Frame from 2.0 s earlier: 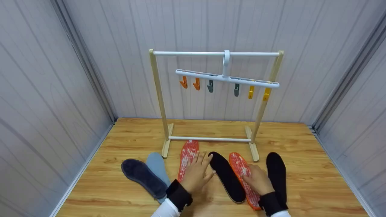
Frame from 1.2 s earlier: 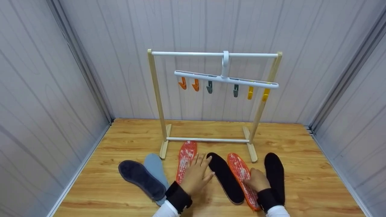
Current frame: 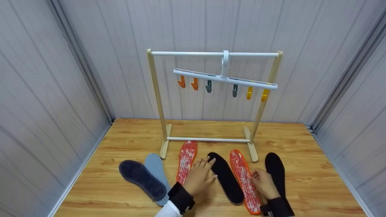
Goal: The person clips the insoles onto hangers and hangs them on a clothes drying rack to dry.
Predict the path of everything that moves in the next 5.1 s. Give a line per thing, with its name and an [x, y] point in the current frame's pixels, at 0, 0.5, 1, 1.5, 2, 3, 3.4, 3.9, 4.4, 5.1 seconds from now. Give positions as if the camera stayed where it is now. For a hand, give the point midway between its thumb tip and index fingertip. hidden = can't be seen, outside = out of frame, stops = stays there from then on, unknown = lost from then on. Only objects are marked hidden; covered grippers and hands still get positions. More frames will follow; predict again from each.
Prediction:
red patterned insole: [244, 180] [246, 175] [251, 167] [253, 164] [256, 164] [260, 166] [260, 166] stops
left hand: [214, 166] [218, 165] [221, 155] [231, 140] [247, 126] [258, 109] [260, 102] [265, 95] [269, 91] [272, 90]
right hand: [249, 176] [250, 173] [256, 168] [258, 166] [261, 166] [265, 167] [267, 168] stops

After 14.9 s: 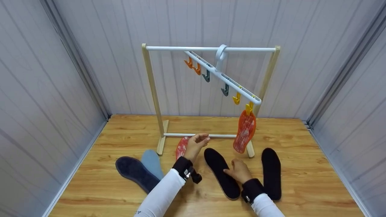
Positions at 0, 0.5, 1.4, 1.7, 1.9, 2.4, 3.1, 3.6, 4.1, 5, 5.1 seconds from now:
black insole: [223, 174] [222, 173] [224, 173] [223, 177] [223, 175] [225, 165] [226, 157] [228, 152] [230, 151] stops
left hand: [207, 136] [208, 139] [206, 140] [206, 139] [206, 139] [208, 138] [214, 124] [221, 113] [229, 106] [235, 96] [236, 94]
right hand: [225, 166] [224, 167] [228, 167] [225, 169] [226, 169] [231, 163] [231, 156] [233, 152] [234, 151] stops

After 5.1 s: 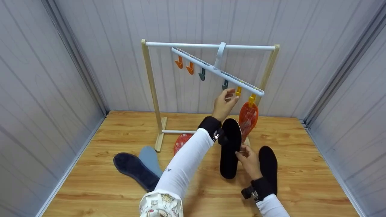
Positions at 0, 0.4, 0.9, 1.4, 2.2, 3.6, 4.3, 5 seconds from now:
black insole: [230, 149] [230, 150] [231, 150] [232, 151] [234, 152] [233, 146] [234, 143] [234, 140]
right hand: [234, 148] [235, 149] [235, 150] [236, 150] [238, 152] [238, 148] [239, 144] [238, 141]

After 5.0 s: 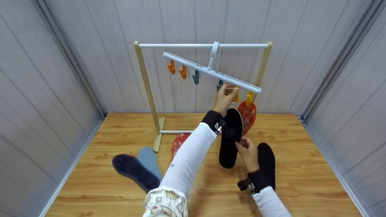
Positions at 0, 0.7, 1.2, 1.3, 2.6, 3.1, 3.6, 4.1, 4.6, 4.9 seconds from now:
black insole: [230, 139] [233, 134] [233, 132] [233, 132] [231, 130] [231, 131] [232, 129] [232, 123] stops
right hand: [235, 139] [237, 135] [238, 132] [238, 132] [236, 131] [236, 131] [237, 135] [243, 141] [247, 143] [249, 144]

